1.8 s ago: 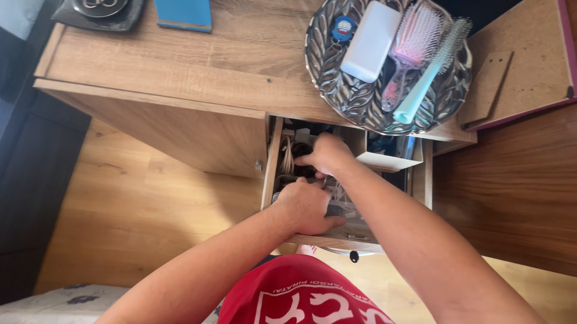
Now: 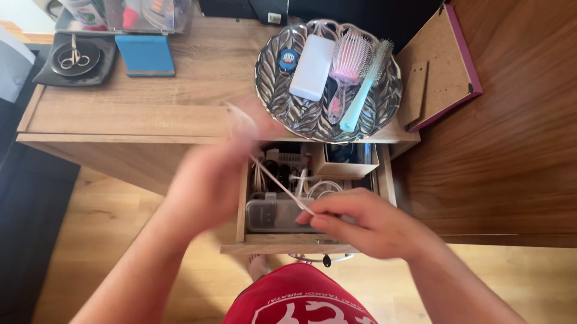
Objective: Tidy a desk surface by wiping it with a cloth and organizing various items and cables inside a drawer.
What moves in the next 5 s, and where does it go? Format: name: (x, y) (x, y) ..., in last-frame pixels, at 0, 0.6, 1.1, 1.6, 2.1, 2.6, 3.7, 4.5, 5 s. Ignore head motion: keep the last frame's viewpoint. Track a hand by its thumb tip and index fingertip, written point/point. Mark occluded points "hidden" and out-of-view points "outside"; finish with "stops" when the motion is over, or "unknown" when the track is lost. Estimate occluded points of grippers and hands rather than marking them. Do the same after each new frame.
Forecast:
white charging cable: (278, 183) (297, 186) (292, 199) (292, 204) (294, 169) (305, 187) (317, 195) (318, 182) (296, 174)
left hand: (231, 158)/(268, 126) (282, 208)/(306, 172) (276, 212)/(300, 219) (285, 221)/(303, 225) (283, 167)/(321, 149) (310, 218)/(326, 184) (322, 224)/(333, 208) (310, 169)/(324, 161) (287, 165)/(293, 159)
right hand: (316, 212)/(300, 216) (322, 189)/(308, 194) (322, 195)/(322, 201) (316, 211)/(315, 218) (296, 214)/(299, 224) (322, 198)/(317, 205) (327, 224)/(325, 223) (333, 170)/(329, 182) (328, 192)/(334, 191)

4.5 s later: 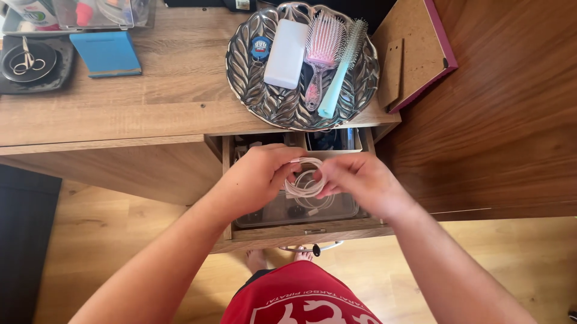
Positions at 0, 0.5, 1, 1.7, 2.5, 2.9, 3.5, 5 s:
white charging cable: (304, 177) (283, 171) (301, 174) (315, 188) hidden hidden (317, 206) (317, 206)
white charging cable: (315, 201) (314, 196) (305, 226) (408, 316) (391, 270) (394, 272) (396, 258) outside
left hand: (294, 165)/(308, 155) (272, 162)/(278, 155) (293, 167)/(296, 169) (306, 182)/(311, 186) (315, 182)/(314, 175) (324, 201)/(317, 198) (345, 184)/(337, 176) outside/(273, 322)
right hand: (318, 164)/(315, 177) (318, 185)/(324, 183) (328, 240)/(325, 240) outside (361, 227)/(362, 227) (370, 225)/(369, 234) (377, 237)/(383, 247) (292, 323)/outside

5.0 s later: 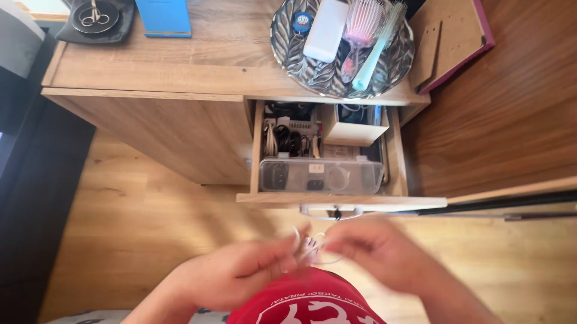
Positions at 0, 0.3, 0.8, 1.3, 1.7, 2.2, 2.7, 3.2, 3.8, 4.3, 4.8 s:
white charging cable: (308, 248) (244, 242) (204, 279) (191, 299) outside (278, 261) (319, 279) (315, 267) (325, 259) (333, 253) (383, 189)
left hand: (288, 263)/(307, 240) (235, 270)/(267, 234) (170, 318)/(218, 294) (166, 312)/(218, 292) outside (287, 298)/(283, 297) (325, 259)/(303, 306) (349, 290)/(315, 236) (360, 310)/(339, 221) (331, 251)/(336, 241) (364, 197)/(357, 160)
right hand: (323, 246)/(323, 258) (252, 294)/(247, 280) outside/(219, 303) outside (257, 296)/(254, 296) (290, 292)/(297, 292) (299, 284)/(303, 283) (304, 264)/(299, 279) (314, 262)/(309, 261) (335, 250)/(328, 241) (383, 186)/(384, 182)

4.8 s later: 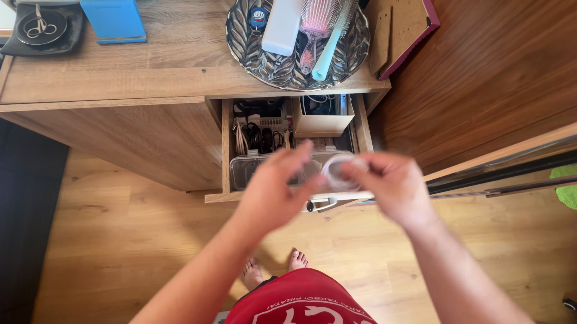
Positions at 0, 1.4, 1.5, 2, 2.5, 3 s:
wooden drawer: (296, 148) (296, 148) (296, 148) (300, 149) (300, 128) (298, 113)
clear plastic box with lid: (290, 171) (292, 166) (292, 166) (295, 164) (299, 116) hidden
left hand: (321, 181)/(313, 145) (300, 207)/(279, 176) (295, 203)/(279, 176) (288, 193)/(282, 175) (282, 137)/(255, 101) (280, 107)/(243, 84)
right hand: (340, 168)/(342, 164) (324, 160)/(337, 160) (330, 149)/(339, 157) (348, 185)/(344, 205) (343, 127)/(341, 145) (335, 96)/(334, 115)

